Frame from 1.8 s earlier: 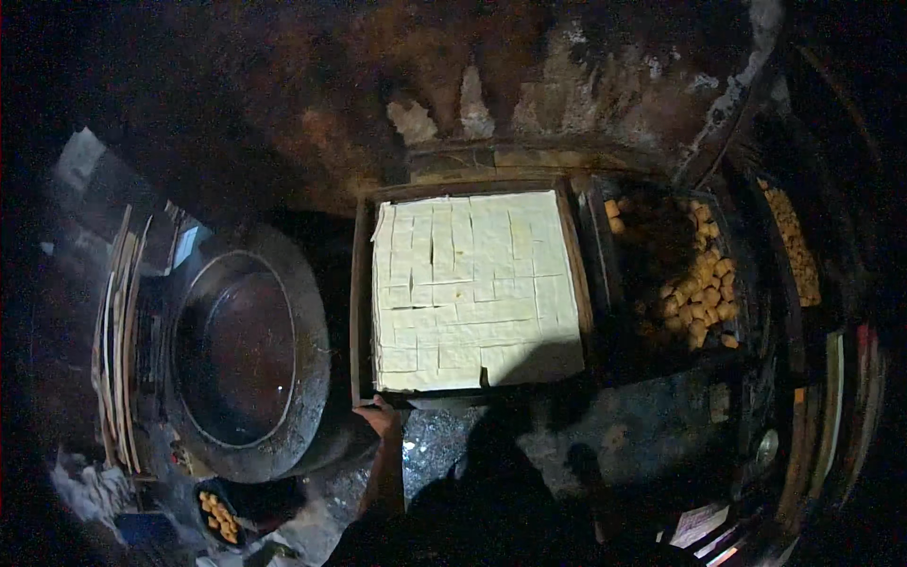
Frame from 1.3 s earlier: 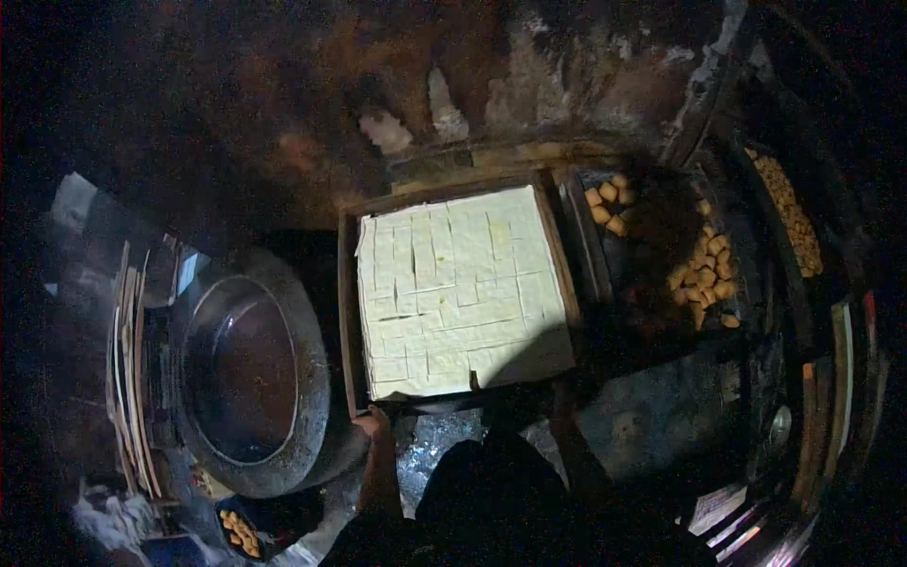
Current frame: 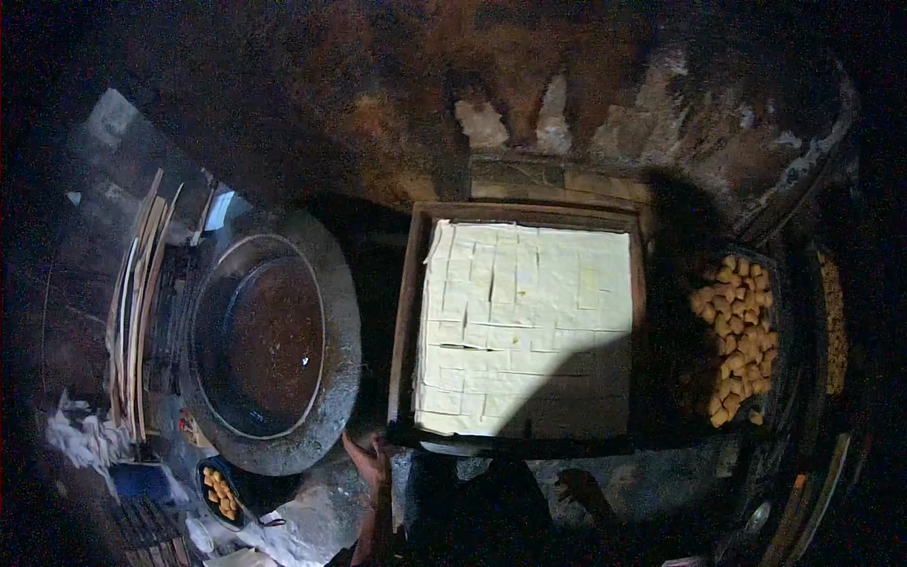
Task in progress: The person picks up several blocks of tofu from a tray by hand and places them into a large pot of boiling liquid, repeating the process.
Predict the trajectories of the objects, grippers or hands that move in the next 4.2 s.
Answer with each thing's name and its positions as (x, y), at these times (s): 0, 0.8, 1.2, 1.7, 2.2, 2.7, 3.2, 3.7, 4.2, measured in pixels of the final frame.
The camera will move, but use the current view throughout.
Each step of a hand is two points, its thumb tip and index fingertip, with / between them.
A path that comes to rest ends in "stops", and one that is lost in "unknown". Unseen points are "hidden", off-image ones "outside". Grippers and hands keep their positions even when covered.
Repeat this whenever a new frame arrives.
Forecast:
left hand: (375, 436)/(344, 431) (460, 235)/(457, 226) (461, 232)/(453, 226) (461, 237)/(457, 225) (459, 231)/(458, 218) (461, 257)/(466, 234) (457, 246)/(461, 227) (463, 254)/(455, 246) (460, 259)/(453, 248)
right hand: (572, 443)/(572, 439) (487, 237)/(492, 226) (483, 238)/(488, 225) (483, 241)/(484, 229) (480, 237)/(480, 224) (479, 265)/(476, 237) (482, 255)/(486, 237) (478, 261)/(482, 252) (475, 262)/(484, 253)

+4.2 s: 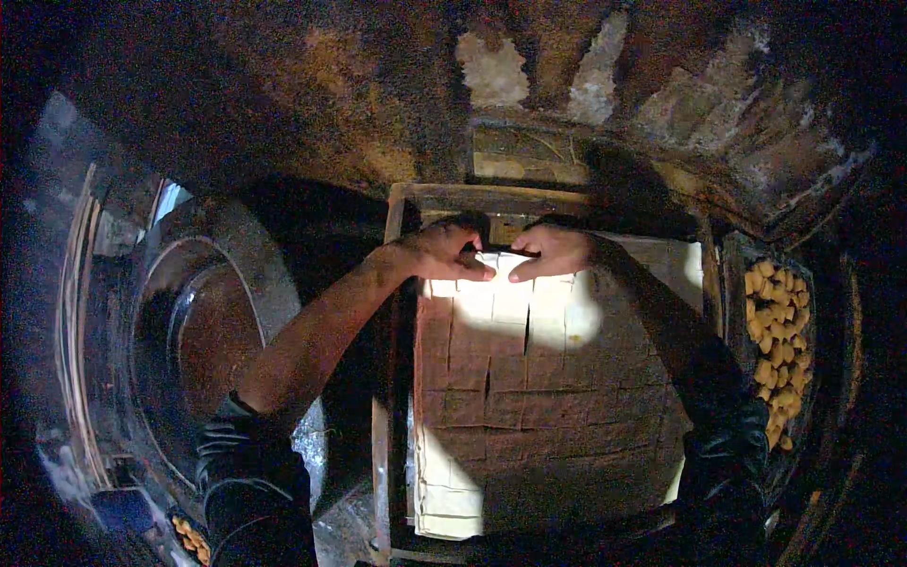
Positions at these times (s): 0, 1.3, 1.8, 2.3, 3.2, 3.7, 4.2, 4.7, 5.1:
stack of white tofu blocks: (502, 265) (505, 313) (507, 303) (507, 303) (506, 312) (502, 349) stops
left hand: (488, 280)/(473, 259) (499, 329)/(485, 282) (503, 303)/(494, 280) (491, 320)/(493, 272) (508, 324)/(494, 296) (500, 370)/(484, 307) (501, 341)/(471, 295) (500, 355)/(465, 291) (505, 355)/(477, 298)
right hand: (514, 287)/(522, 268) (514, 334)/(522, 289) (510, 329)/(516, 295) (514, 330)/(519, 282) (519, 338)/(516, 296) (511, 381)/(517, 321) (498, 361)/(518, 315) (503, 371)/(521, 319) (505, 369)/(520, 319)

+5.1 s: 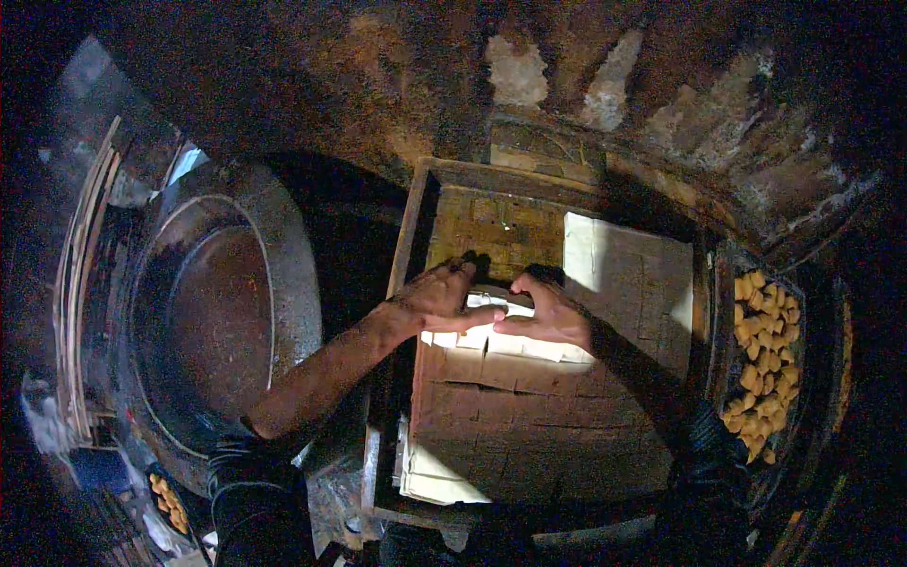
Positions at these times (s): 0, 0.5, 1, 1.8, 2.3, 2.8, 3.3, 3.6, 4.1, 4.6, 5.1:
stack of white tofu blocks: (497, 312) (500, 313) (500, 314) (497, 322) (464, 367) (279, 436) (277, 395) (243, 404) hidden hidden hidden
stack of white tofu blocks: hidden hidden hidden hidden hidden hidden hidden hidden (433, 399) (433, 399) (497, 328)
left hand: (500, 317)/(477, 267) (500, 335)/(489, 286) (499, 342)/(492, 283) (480, 350)/(485, 299) (409, 367)/(421, 372) (242, 443)/(264, 420) (266, 402)/(267, 392) (267, 444)/(264, 427) outside/(534, 558) (484, 326)/(488, 288) (495, 317)/(476, 301)
right hand: (497, 333)/(515, 291) (503, 342)/(511, 293) (504, 353)/(504, 295) (507, 347)/(506, 299) (520, 373)/(508, 352) (295, 427)/(294, 403) (276, 396)/(281, 383) (272, 400)/(264, 387) (602, 525)/(593, 516) (544, 333)/(544, 305) (524, 331)/(533, 305)

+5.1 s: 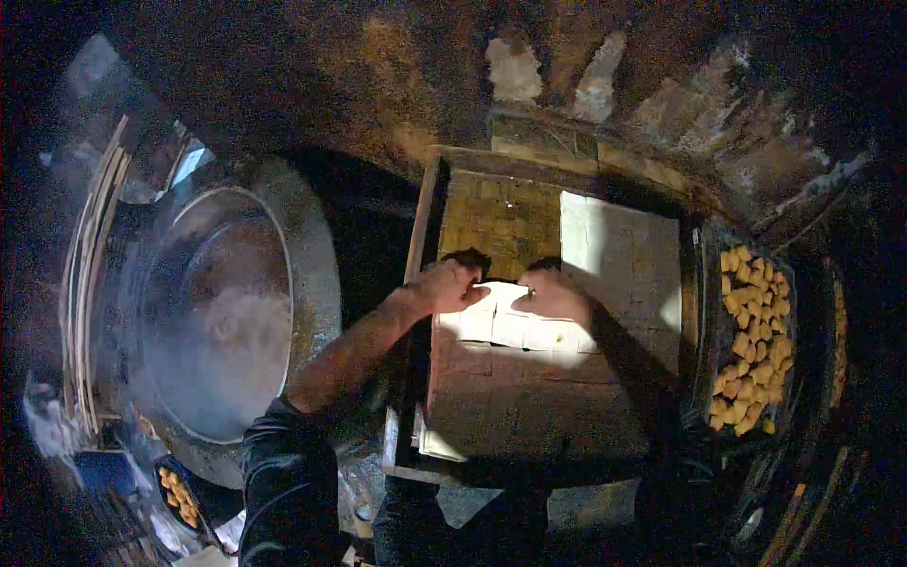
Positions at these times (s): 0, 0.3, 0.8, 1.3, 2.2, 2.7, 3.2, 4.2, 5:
stack of white tofu blocks: (503, 296) (509, 295) (508, 326) (505, 329) (504, 364) (508, 366) (510, 367) (504, 356) (252, 460)
left hand: (502, 294)/(485, 280) (498, 300)/(486, 280) (498, 329)/(488, 301) (497, 328)/(477, 298) (498, 365)/(490, 332) (501, 365)/(485, 336) (504, 382)/(497, 331) (499, 367)/(496, 332) (276, 447)/(301, 429)
right hand: (527, 307)/(535, 285) (517, 313)/(527, 295) (513, 337)/(523, 309) (513, 349)/(522, 315) (508, 377)/(514, 340) (505, 387)/(518, 343) (513, 392)/(522, 348) (517, 378)/(517, 339) (329, 429)/(343, 412)

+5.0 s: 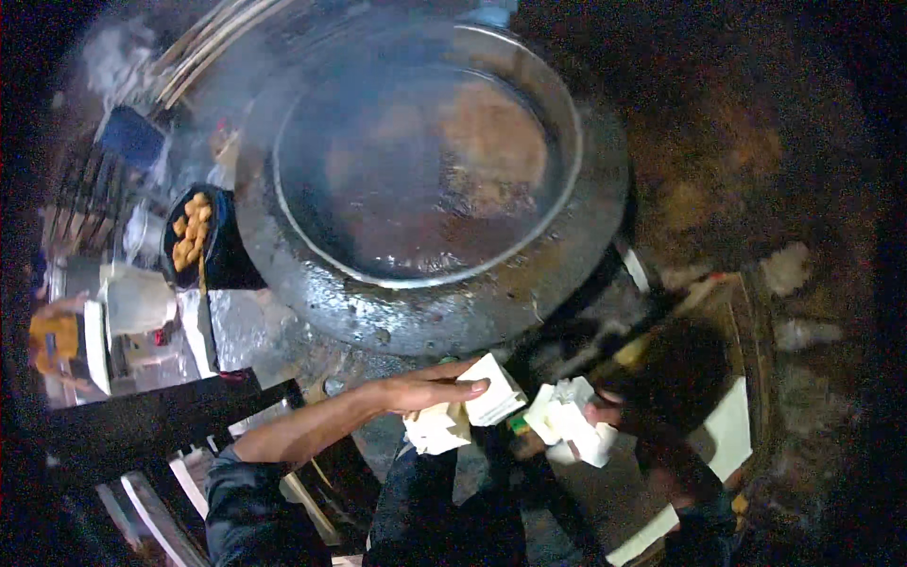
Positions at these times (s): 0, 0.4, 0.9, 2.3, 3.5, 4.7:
stack of white tofu blocks: (513, 411) (434, 249) (433, 268) hidden hidden hidden
stack of white tofu blocks: hidden hidden hidden (606, 441) (606, 443) (586, 464)
left hand: (481, 381)/(476, 360) (428, 254)/(426, 236) (435, 325)/(435, 309) (613, 439)/(618, 423) (606, 447)/(606, 423) (582, 469)/(590, 439)
right hand: (561, 413)/(548, 390) (454, 263)/(449, 247) (475, 299)/(463, 281) (612, 451)/(620, 446) (601, 458)/(614, 441) (572, 468)/(595, 456)

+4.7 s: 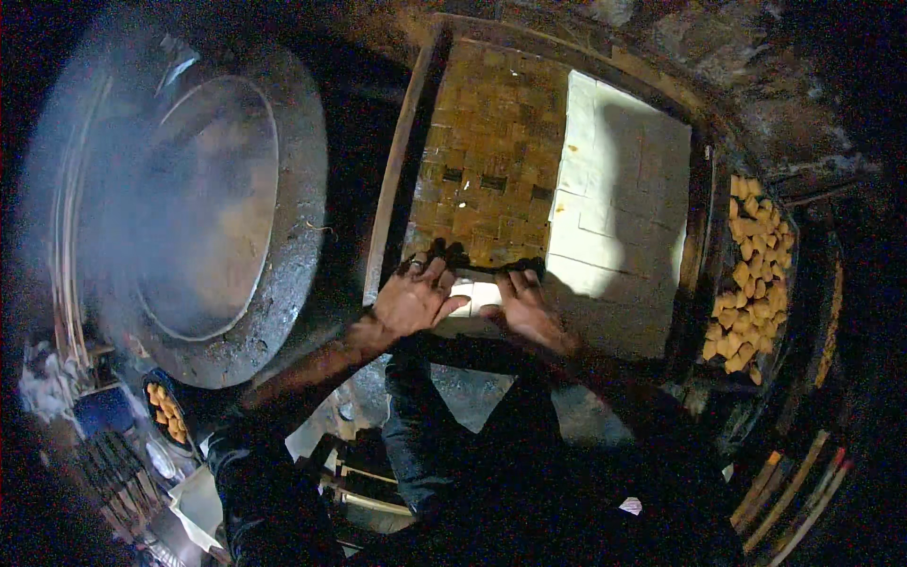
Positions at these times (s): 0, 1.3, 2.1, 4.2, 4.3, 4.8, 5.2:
stack of white tofu blocks: (476, 295) (475, 297) (473, 299) (467, 259) stops
left hand: (457, 306)/(441, 272) (456, 311)/(457, 269) (454, 320)/(455, 285) (426, 323)/(438, 303) (435, 326)/(448, 303) (430, 334)/(443, 314) (438, 333)/(433, 312)
right hand: (478, 308)/(494, 277) (482, 313)/(495, 269) (486, 318)/(490, 285) (491, 314)/(493, 311) (493, 320)/(494, 314) (487, 327)/(483, 322) (495, 329)/(489, 318)

